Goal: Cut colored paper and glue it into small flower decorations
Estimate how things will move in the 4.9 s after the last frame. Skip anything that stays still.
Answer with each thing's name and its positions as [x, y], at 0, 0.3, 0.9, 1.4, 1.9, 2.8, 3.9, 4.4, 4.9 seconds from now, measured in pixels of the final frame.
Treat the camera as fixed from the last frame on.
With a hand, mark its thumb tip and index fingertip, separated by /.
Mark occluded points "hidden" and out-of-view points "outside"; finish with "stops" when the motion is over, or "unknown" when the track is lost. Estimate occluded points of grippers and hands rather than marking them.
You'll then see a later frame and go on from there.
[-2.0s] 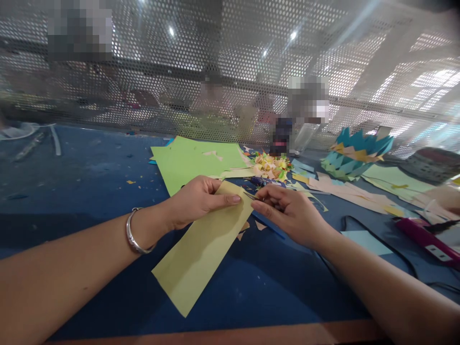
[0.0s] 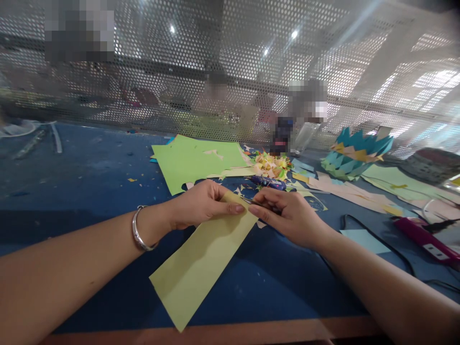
long pale yellow paper sheet: [204, 259] [203, 261] [201, 266] [213, 263] [216, 268] [210, 271] hidden [140, 203] [140, 203]
small dark-handled scissors: [257, 204] [257, 205] [256, 207] [259, 205] [258, 206] [258, 209] [263, 211] [257, 216] [274, 201]
thin yellow paper strip: hidden hidden hidden hidden hidden hidden [244, 204] [237, 204] [236, 198]
left hand: [250, 213]/[246, 217] [251, 213]/[245, 221] [252, 219]/[242, 226] [247, 208]/[243, 218] [250, 210]/[245, 221] [250, 219]/[233, 226] unknown
right hand: [250, 207]/[255, 215] [249, 209]/[256, 216] [247, 211]/[255, 217] [250, 209]/[257, 215] [250, 210]/[256, 216] [248, 212]/[254, 218] [249, 214]/[258, 218] [246, 221]/[253, 222] [261, 204]/[274, 205]

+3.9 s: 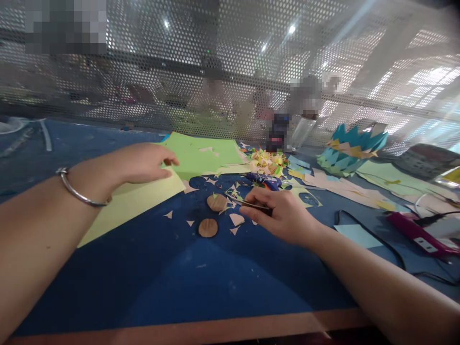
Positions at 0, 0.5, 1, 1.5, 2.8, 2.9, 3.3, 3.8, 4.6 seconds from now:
small dark-handled scissors: [257, 207] [251, 212] [268, 197] hidden hidden hidden hidden hidden hidden
thin yellow paper strip: [237, 200] [231, 200] [230, 194] [227, 214] [240, 195] [242, 200] [239, 204] [239, 209] [239, 211]
right hand: [242, 210]/[252, 214] [239, 217]/[247, 218] [256, 201]/[268, 201] [261, 202]/[267, 196] [251, 207]/[252, 210] [250, 207]/[252, 211] [246, 209]/[246, 212] [243, 207]/[245, 210] [240, 213]/[246, 207]

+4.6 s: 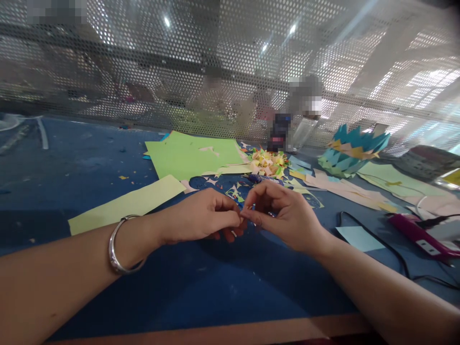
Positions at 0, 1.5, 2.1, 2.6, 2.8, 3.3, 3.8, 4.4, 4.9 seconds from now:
thin yellow paper strip: [241, 214] [245, 203] [235, 185] [235, 185] [238, 187] [243, 195] [244, 203] [235, 192] [239, 191]
thin blue paintbrush: [262, 220] [262, 220] [255, 214] [257, 193] [261, 190] [260, 183] [256, 183] [272, 177] [266, 183]
left hand: [248, 221]/[244, 234] [248, 213]/[240, 221] [239, 192]/[235, 200] [242, 192]/[237, 199] [245, 195]/[240, 204] [250, 205]/[243, 215] [252, 211]/[245, 205] [243, 194]/[239, 190] [249, 194]/[243, 188]
right hand: [242, 216]/[248, 209] [250, 198]/[251, 203] [261, 217]/[262, 219] [261, 202]/[259, 200] [261, 191]/[258, 191] [253, 193]/[248, 192] [248, 199]/[247, 202] [266, 178]/[262, 173] [269, 173]/[268, 170]

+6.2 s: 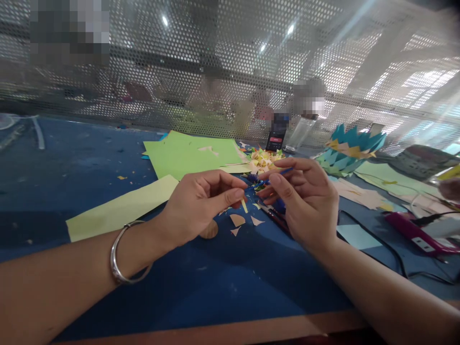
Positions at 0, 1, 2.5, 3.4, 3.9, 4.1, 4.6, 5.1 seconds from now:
thin yellow paper strip: [244, 204] [240, 207] [237, 205] [237, 205] [236, 207] [235, 209] [235, 206] [235, 204]
thin blue paintbrush: [273, 178] [282, 190] [275, 193] [274, 194] [274, 196] stops
left hand: [248, 192]/[247, 189] [247, 198]/[245, 195] [245, 203]/[237, 196] [240, 200]/[236, 195] [241, 204]/[236, 198] [241, 205]/[235, 200] [240, 207]/[233, 200] [240, 207]/[231, 199]
right hand: [273, 176]/[278, 166] [261, 183]/[264, 201] [252, 194]/[261, 204] [251, 196]/[258, 203] [252, 195]/[259, 206] [251, 197]/[258, 207] stops

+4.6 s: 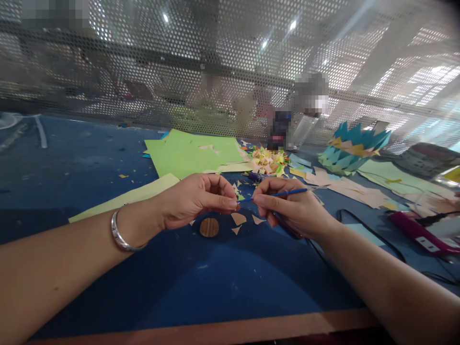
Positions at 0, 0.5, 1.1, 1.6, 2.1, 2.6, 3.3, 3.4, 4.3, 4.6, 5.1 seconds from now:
thin yellow paper strip: [236, 204] [236, 203] [236, 199] [233, 196] [229, 194] [235, 198] [236, 197] [236, 197] [240, 201] stops
thin blue paintbrush: [276, 196] [275, 196] [278, 192] [278, 191] [286, 186] [279, 192] [258, 195] [258, 200] hidden hidden hidden
left hand: [241, 206]/[234, 199] [241, 206]/[232, 197] [240, 206]/[238, 189] [239, 201]/[233, 187] [233, 191]/[224, 183] [240, 201]/[230, 192] [238, 196]/[230, 189] [237, 196]/[230, 188] [254, 207]/[238, 193] [247, 206]/[237, 192] [254, 208]/[239, 194]
right hand: [253, 198]/[258, 205] [252, 197]/[257, 206] [255, 193]/[260, 202] [257, 191]/[262, 200] [262, 189]/[271, 200] [262, 202]/[276, 209] [261, 210]/[273, 214] [260, 214]/[270, 217] [247, 205]/[243, 207] stops

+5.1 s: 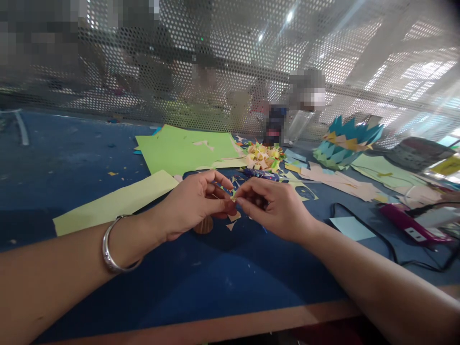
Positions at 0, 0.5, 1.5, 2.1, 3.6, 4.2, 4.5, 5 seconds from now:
small tan fan-shaped cutout: [234, 216] [235, 215] [234, 208] [236, 192] stops
left hand: [247, 204]/[232, 190] [237, 218]/[234, 212] [228, 210]/[230, 213] [240, 191]/[233, 185] [243, 194]/[247, 185] [244, 195]/[248, 186] [245, 203]/[250, 186] [243, 205]/[245, 182]
right hand: [241, 202]/[237, 203] [245, 198]/[243, 201] [240, 206]/[240, 211] [248, 195]/[246, 198] [242, 195]/[242, 200] stops

